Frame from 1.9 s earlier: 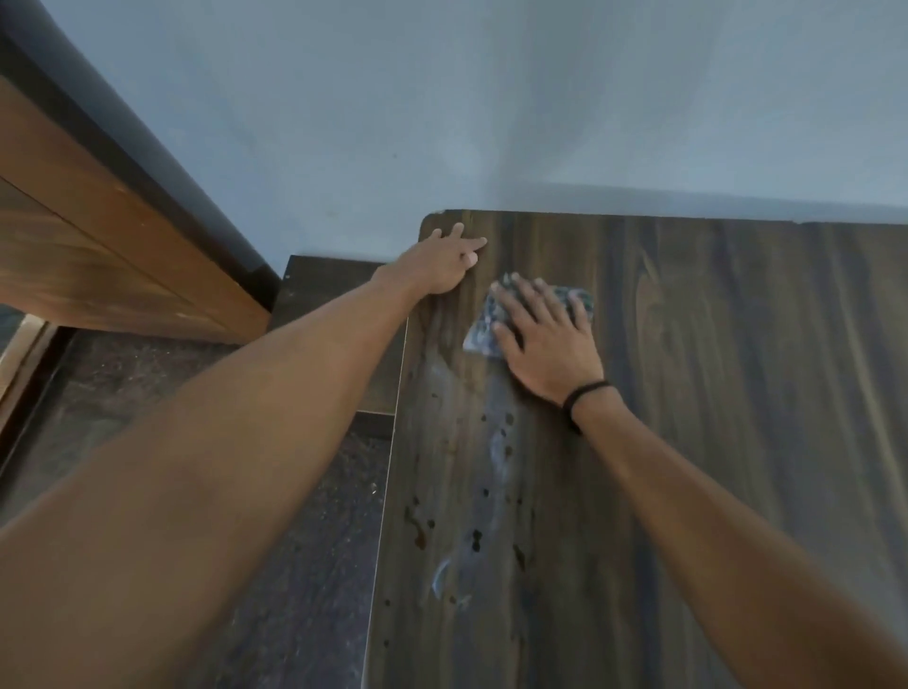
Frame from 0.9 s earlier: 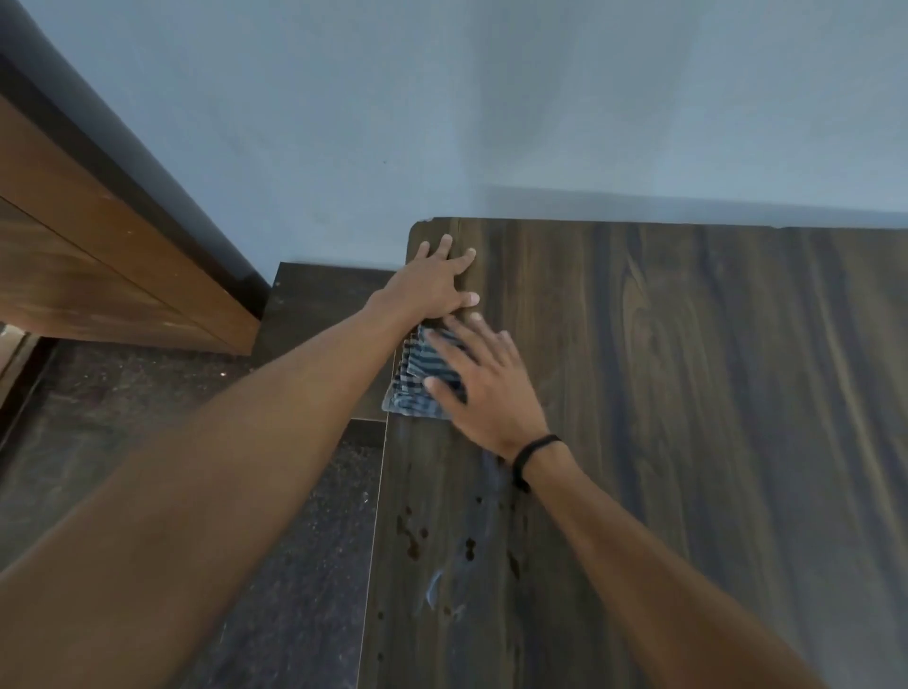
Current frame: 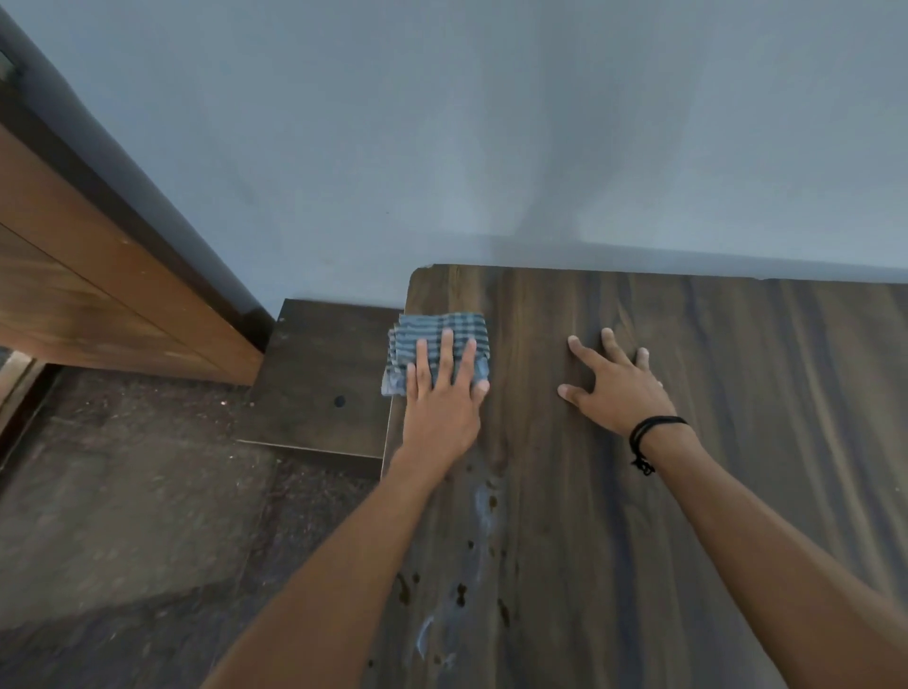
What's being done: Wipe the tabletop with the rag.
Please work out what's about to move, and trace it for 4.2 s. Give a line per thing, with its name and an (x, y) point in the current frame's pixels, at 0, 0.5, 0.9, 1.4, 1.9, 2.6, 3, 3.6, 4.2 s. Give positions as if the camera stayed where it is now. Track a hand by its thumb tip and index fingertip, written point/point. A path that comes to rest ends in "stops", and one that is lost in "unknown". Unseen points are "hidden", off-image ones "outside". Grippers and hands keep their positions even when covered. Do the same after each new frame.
blue checkered rag: (437, 352) (443, 330) (441, 319) (444, 352) (474, 350) (473, 353) (486, 278) (469, 484) (458, 397)
left hand: (480, 377)/(464, 336) (474, 328)/(441, 293) (474, 318)/(436, 286) (480, 354)/(444, 318) (514, 352)/(474, 316) (509, 357)/(480, 318) (518, 277)/(485, 250) (504, 495)/(472, 444) (496, 402)/(466, 359)
right hand: (560, 387)/(572, 338) (560, 384)/(573, 336) (560, 385)/(572, 337) (560, 387)/(573, 338) (560, 451)/(567, 373) (562, 449)/(566, 372) (564, 442)/(566, 369) stops

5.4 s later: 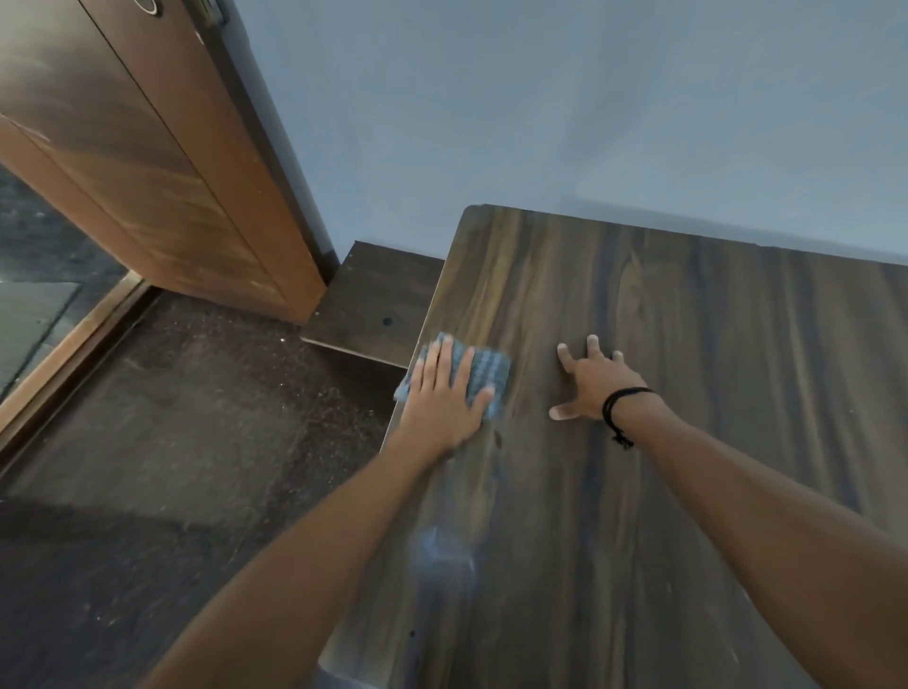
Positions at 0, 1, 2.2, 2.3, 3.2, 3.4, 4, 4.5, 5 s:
blue checkered rag: (454, 376) (494, 421) (518, 268) (499, 300) (433, 434) (425, 427) (437, 384) (453, 378) (439, 417)
left hand: (487, 385)/(463, 345) (525, 437)/(508, 388) (545, 276)/(527, 247) (527, 308)/(509, 276) (499, 470)/(443, 400) (465, 433)/(447, 407) (426, 356)/(409, 317) (488, 383)/(480, 349) (472, 425)/(459, 387)
right hand: (549, 416)/(562, 343) (583, 408)/(564, 358) (576, 415)/(559, 361) stops

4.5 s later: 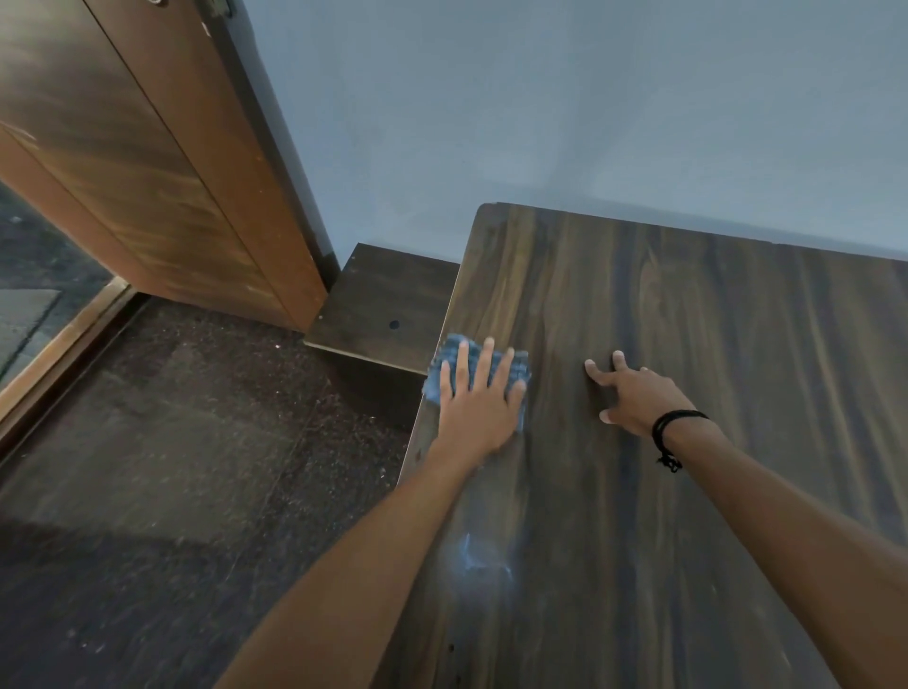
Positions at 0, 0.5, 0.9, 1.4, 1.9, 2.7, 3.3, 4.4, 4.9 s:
blue checkered rag: (477, 379) (464, 420) (461, 425) (450, 382) (430, 558) (463, 564) (517, 454) (521, 337) (529, 263)
left hand: (514, 384)/(502, 350) (500, 428)/(483, 389) (501, 434)/(485, 393) (487, 385)/(471, 352) (474, 578)/(459, 525) (512, 578)/(494, 521) (560, 461)/(540, 417) (559, 337)/(542, 308) (563, 260)/(550, 239)
right hand: (605, 413)/(586, 359) (603, 411)/(585, 358) (604, 414)/(585, 360) (584, 441)/(591, 382) (592, 497)/(594, 416) stops

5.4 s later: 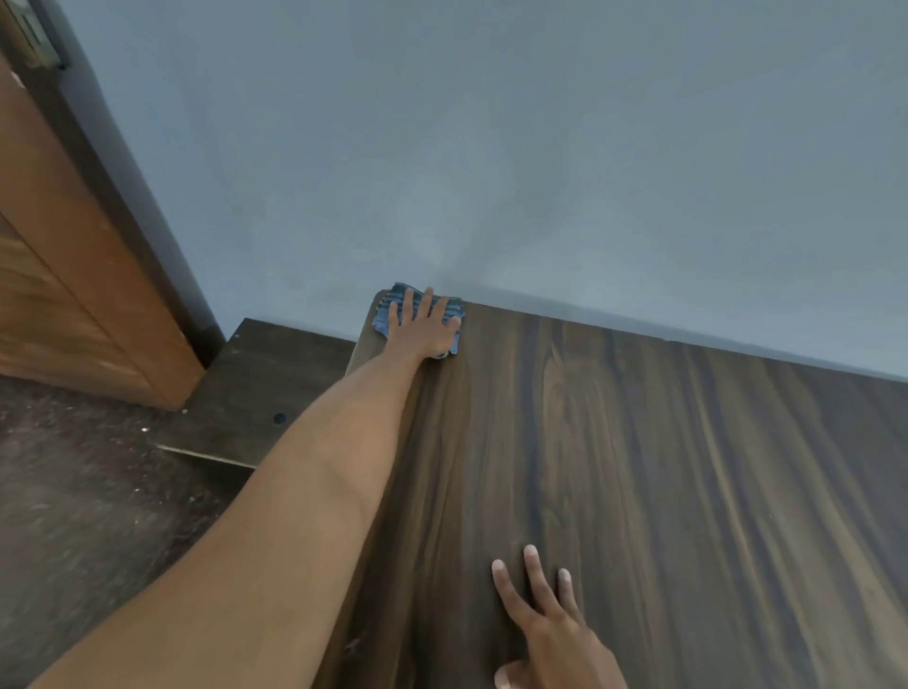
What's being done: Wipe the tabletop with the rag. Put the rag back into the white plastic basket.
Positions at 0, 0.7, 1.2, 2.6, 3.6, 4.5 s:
blue checkered rag: (418, 318) (368, 510) outside outside outside hidden
left hand: (453, 316)/(439, 294) (413, 513)/(401, 466) outside outside outside/(390, 608) unknown
right hand: (487, 662)/(495, 543) (500, 670)/(497, 552) (499, 674)/(499, 558) (498, 665)/(501, 572) outside/(454, 678) unknown

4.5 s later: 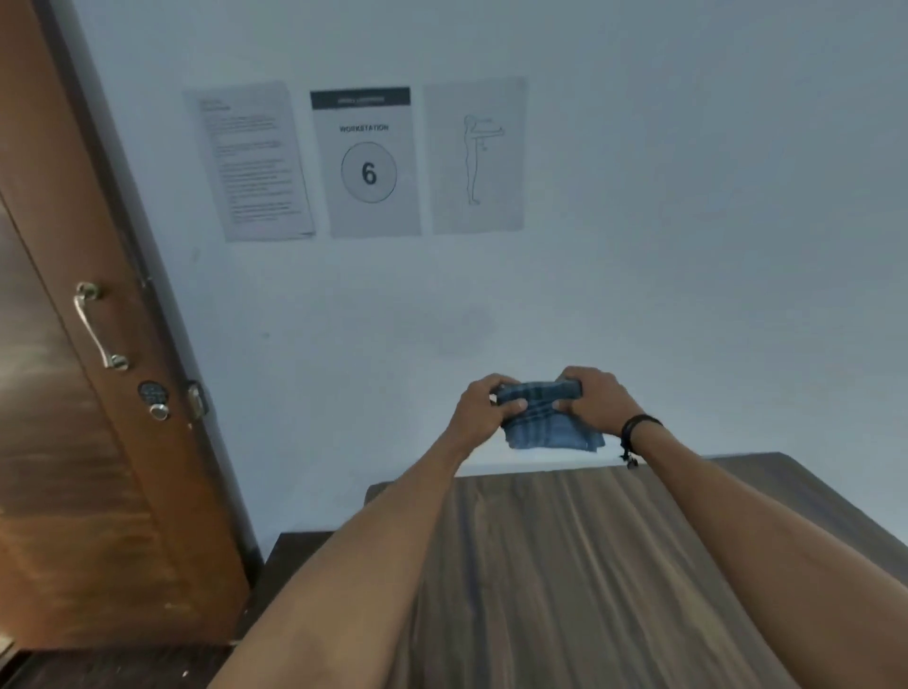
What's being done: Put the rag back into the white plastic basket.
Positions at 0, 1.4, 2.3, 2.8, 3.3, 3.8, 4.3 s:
blue checkered rag: (548, 415) outside outside outside outside outside outside
left hand: (523, 406)/(517, 395) outside/(898, 347) outside outside outside outside outside
right hand: (556, 405)/(560, 397) outside outside outside outside outside outside

